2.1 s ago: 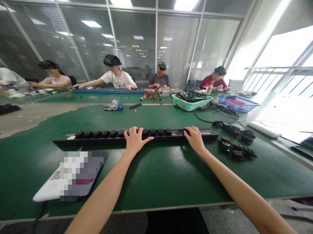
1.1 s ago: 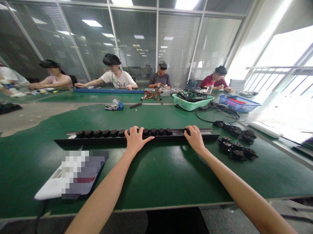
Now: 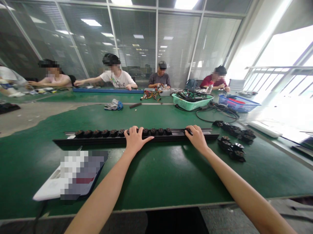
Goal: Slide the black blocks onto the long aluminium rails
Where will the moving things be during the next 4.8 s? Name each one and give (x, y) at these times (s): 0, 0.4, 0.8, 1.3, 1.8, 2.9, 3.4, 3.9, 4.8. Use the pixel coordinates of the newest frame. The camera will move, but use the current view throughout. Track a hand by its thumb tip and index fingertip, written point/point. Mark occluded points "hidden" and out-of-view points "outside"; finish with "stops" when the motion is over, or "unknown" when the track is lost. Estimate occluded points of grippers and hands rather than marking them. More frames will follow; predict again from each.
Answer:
black plastic block: (189, 131) (193, 131) (193, 131) (193, 131) (194, 131) (195, 131) (195, 130) (195, 130) (197, 130)
right hand: (186, 131)/(185, 130) (190, 131)/(189, 130) (190, 130)/(191, 127) (190, 130)/(191, 131) (191, 130)/(191, 131) (192, 130)/(193, 131) (192, 130)/(193, 132) (193, 130)/(194, 131) (195, 130)/(196, 131)

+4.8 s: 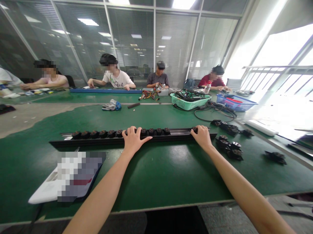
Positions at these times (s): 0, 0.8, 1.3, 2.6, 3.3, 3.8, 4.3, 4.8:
black plastic block: (195, 130) (197, 130) (197, 130) (200, 130) stops
right hand: (192, 130)/(193, 130) (194, 130)/(196, 130) (195, 130)/(197, 130) (198, 129)/(200, 130) stops

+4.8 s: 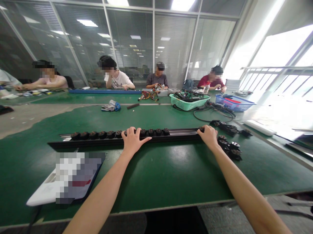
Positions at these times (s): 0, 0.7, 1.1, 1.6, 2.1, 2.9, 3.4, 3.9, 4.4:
black plastic block: (202, 130) (203, 130) (204, 130) (204, 130) (205, 129) (206, 129) stops
right hand: (199, 130)/(201, 130) (200, 130)/(202, 130) (202, 130)/(203, 129) (202, 130)/(203, 129) (203, 130)/(205, 129) (204, 129)/(207, 129) stops

